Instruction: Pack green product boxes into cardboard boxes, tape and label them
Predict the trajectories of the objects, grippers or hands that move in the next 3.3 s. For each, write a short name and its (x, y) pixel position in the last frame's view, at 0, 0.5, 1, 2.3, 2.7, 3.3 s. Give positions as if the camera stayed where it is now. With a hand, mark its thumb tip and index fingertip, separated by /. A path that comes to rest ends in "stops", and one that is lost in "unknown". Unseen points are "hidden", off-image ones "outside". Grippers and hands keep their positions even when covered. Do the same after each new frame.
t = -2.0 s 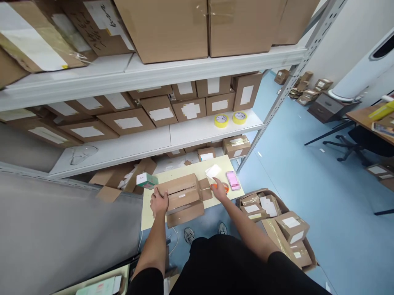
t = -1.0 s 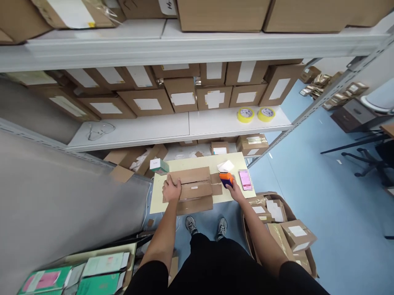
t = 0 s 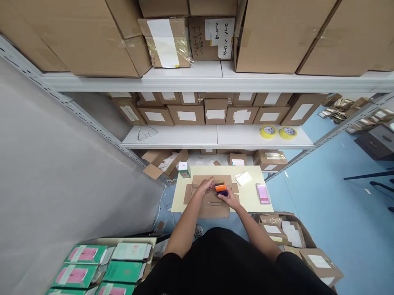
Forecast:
left hand: (216, 175)/(215, 185) (217, 174)/(215, 173) (203, 176)/(203, 176) unknown
right hand: (219, 195)/(220, 189) (220, 195)/(221, 189) (221, 185)/(223, 187) (216, 186)/(223, 188) (216, 186)/(223, 187) (219, 187)/(227, 185)

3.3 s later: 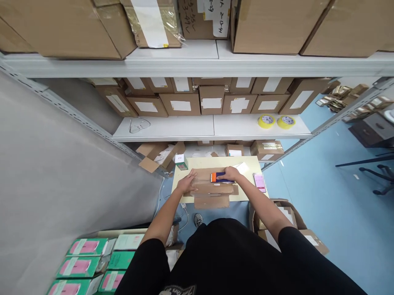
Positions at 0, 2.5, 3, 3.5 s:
orange and blue tape dispenser: (218, 177) (250, 190) stops
left hand: (196, 191)/(197, 174) (198, 189)/(198, 173) (200, 181)/(197, 173) (197, 180)/(192, 171)
right hand: (216, 179)/(224, 176) (225, 177)/(228, 180) (226, 178)/(228, 178) (223, 180)/(226, 179)

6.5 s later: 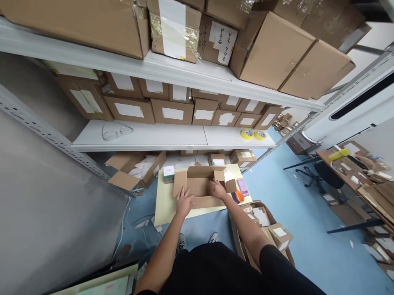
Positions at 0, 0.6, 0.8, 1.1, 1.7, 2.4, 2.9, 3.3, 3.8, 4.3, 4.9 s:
brown cardboard shipping box: (201, 186) (207, 188) (211, 188) (212, 194) (208, 261) outside hidden outside outside hidden outside
left hand: (192, 203)/(194, 198) (192, 205)/(195, 204) (194, 207)/(197, 207) (201, 221)/(203, 219) outside outside outside outside outside outside outside
right hand: (212, 190)/(207, 183) (220, 187)/(222, 174) (219, 184)/(220, 171) (214, 180)/(212, 174) (190, 224)/(182, 221) outside outside outside outside unknown

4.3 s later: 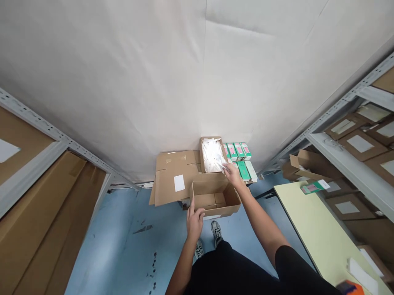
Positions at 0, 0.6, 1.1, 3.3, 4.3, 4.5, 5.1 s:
brown cardboard shipping box: (214, 196) (254, 200) (348, 217) (353, 198) (347, 211) (350, 212) (350, 222)
green product box: (315, 187) (315, 187) (315, 187) (333, 169) (338, 217) (338, 217) (336, 228)
bunch of white packets: (222, 166) (235, 200) (298, 209) (333, 219) (333, 219) (333, 219) (324, 221)
left hand: (202, 213)/(205, 212) (231, 215)/(231, 215) (297, 214)/(296, 214) (327, 162)/(334, 157) (314, 205)/(320, 203) (313, 205)/(317, 204) (307, 214)/(307, 216)
right hand: (224, 169)/(221, 165) (254, 199)/(252, 190) (345, 223)/(350, 213) unknown

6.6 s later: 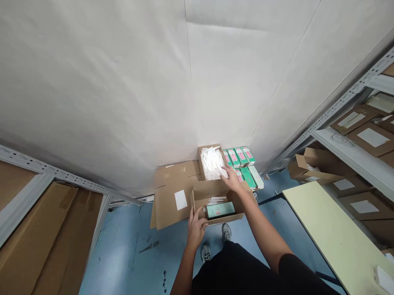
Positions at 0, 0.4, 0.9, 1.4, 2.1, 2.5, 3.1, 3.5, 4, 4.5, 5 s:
brown cardboard shipping box: (217, 203) (220, 202) (220, 203) (217, 206) (252, 212) (322, 217) (379, 231) (370, 219) (359, 218) (359, 220) (359, 216)
green product box: (220, 210) (226, 209) (224, 209) (220, 212) (256, 221) (328, 230) (382, 241) (370, 224) (366, 218) stops
bunch of white packets: (217, 200) (221, 200) (220, 199) (217, 203) (253, 212) (337, 222) outside outside outside stops
bunch of white packets: hidden hidden (208, 159) (221, 180) (242, 221) (325, 221) (387, 220) (378, 201) (374, 197) (374, 197) hidden
left hand: (204, 224)/(208, 224) (208, 223)/(211, 224) (208, 223)/(211, 224) (206, 225)/(209, 226) (237, 233)/(240, 233) (294, 227)/(295, 229) (336, 222)/(338, 225) (331, 208)/(333, 207) (335, 197)/(337, 194) (314, 205)/(333, 205) (324, 204)/(337, 203)
right hand: (220, 176)/(220, 168) (206, 167)/(208, 162) (212, 163)/(209, 162) (224, 186)/(224, 185) (262, 207)/(259, 199) (351, 229)/(351, 217) outside outside outside outside (378, 242)/(378, 244)

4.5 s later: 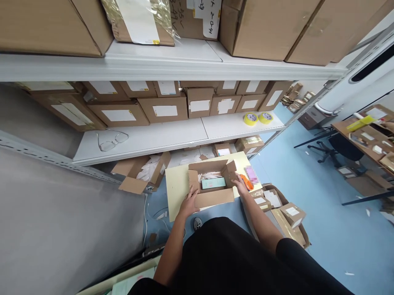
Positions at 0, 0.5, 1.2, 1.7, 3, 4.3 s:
orange and blue tape dispenser: (246, 182) (246, 182) (246, 182) (246, 182) hidden (222, 180)
left hand: (198, 210)/(199, 190) (199, 207)/(198, 191) (194, 177)/(192, 162) (203, 185)/(199, 177) (206, 184)/(203, 180) (219, 173)/(218, 174)
right hand: (232, 179)/(231, 173) (228, 188)/(227, 181) (227, 185)/(234, 179) (228, 185)/(235, 177) unknown

